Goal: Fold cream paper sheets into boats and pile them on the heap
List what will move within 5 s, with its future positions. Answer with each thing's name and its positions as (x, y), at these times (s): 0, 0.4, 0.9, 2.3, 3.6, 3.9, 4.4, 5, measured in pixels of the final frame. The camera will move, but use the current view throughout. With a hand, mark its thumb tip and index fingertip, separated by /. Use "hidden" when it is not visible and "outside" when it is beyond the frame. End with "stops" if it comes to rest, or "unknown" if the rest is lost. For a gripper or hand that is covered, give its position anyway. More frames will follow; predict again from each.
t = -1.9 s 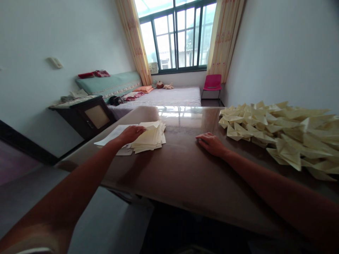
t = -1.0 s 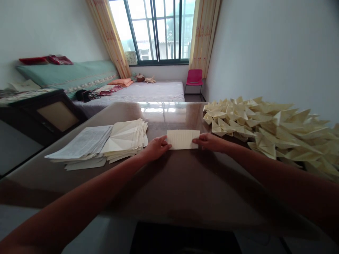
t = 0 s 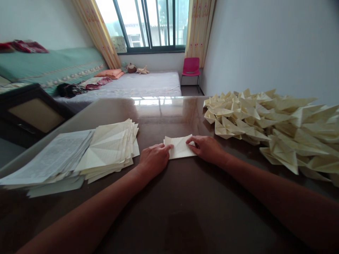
cream paper sheet: (180, 147) (179, 146) (179, 146) (182, 151) stops
left hand: (167, 152)/(172, 146) (185, 170)/(190, 159) (185, 171)/(191, 159) (170, 158)/(174, 156) (167, 169)/(173, 165) (175, 168)/(181, 153) unknown
right hand: (189, 145)/(187, 144) (191, 146)/(188, 144) (193, 156)/(187, 155) (191, 160)/(193, 161) (185, 148)/(188, 147) (185, 148)/(187, 147) (187, 148)/(188, 146) (182, 190)/(184, 156)

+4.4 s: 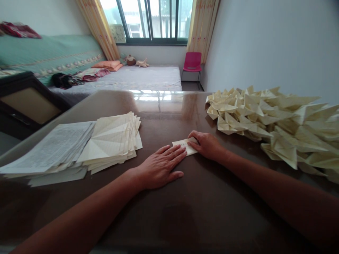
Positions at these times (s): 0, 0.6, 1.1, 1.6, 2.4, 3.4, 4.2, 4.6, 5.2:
cream paper sheet: (184, 147) (186, 146) (184, 147) (184, 145) (186, 147) (184, 137) (186, 147) (183, 147) (182, 144)
right hand: (189, 142)/(190, 140) (185, 182)/(187, 149) (185, 174)/(187, 147) (184, 176)/(186, 148) (190, 173)/(201, 161) (194, 141)/(192, 123) (190, 163)/(187, 146) (193, 165)/(189, 164) (190, 148)/(196, 151)

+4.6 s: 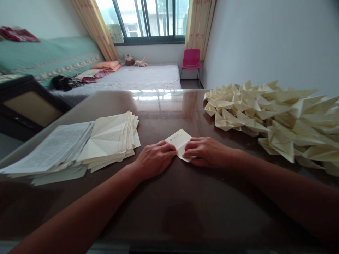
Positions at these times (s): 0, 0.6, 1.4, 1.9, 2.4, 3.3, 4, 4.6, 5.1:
left hand: (174, 157)/(179, 155) (170, 155)/(176, 154) (173, 155)/(180, 149) (174, 158)/(181, 152) (174, 158)/(181, 152) (174, 158)/(181, 152) (167, 151)/(174, 144) (180, 168)/(182, 167) (175, 155)/(171, 158)
right hand: (190, 161)/(186, 161) (187, 145)/(194, 148) (185, 145)/(193, 146) (186, 145)/(194, 147) (193, 157)/(185, 151) (194, 150)/(191, 147) (193, 143)/(191, 143) (191, 152)/(185, 155) (185, 155)/(186, 156)

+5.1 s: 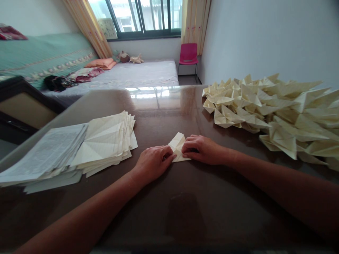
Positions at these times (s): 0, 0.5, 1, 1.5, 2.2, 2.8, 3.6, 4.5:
cream paper sheet: (178, 148) (178, 147) (178, 146) (178, 146) (175, 146) (177, 148) (186, 151) (185, 153)
left hand: (174, 156)/(169, 159) (174, 152)/(168, 157) (174, 152)/(168, 156) (174, 152)/(171, 153) (183, 170)/(185, 162) (169, 162)/(171, 160) (175, 164)/(180, 153) (178, 166)/(180, 156)
right hand: (184, 156)/(185, 156) (181, 154)/(185, 153) (181, 153)/(182, 151) (184, 157)/(181, 154) (184, 154)/(183, 152) (187, 159)/(180, 153) (188, 146)/(179, 147) (192, 165)/(182, 150)

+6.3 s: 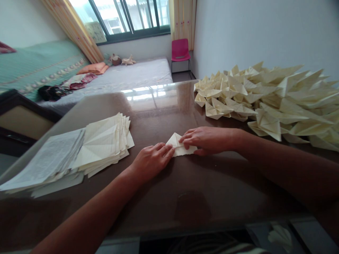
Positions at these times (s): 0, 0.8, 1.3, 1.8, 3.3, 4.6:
left hand: (169, 155)/(172, 152) (173, 157)/(174, 150) (176, 159)/(181, 151) (177, 159)/(179, 149) (175, 157)/(181, 150) (162, 154)/(162, 154)

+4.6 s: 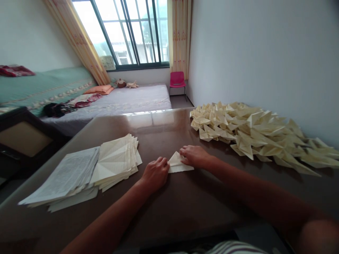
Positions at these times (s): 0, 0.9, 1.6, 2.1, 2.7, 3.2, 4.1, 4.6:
cream paper sheet: (179, 163) (178, 153) (177, 141) (170, 146) (173, 149) (174, 148) stops
left hand: (167, 170)/(167, 170) (173, 155)/(173, 158) (172, 149)/(173, 145) (165, 144)/(165, 145) (174, 160)/(174, 155) (166, 152)/(167, 155) (166, 151)/(165, 152) (172, 157)/(179, 150)
right hand: (184, 162)/(184, 158) (183, 150)/(184, 152) (177, 148)/(171, 147) (175, 152)/(171, 143) (181, 153)/(176, 155) (183, 146)/(180, 148) (183, 146)/(183, 146) (184, 144)/(184, 146)

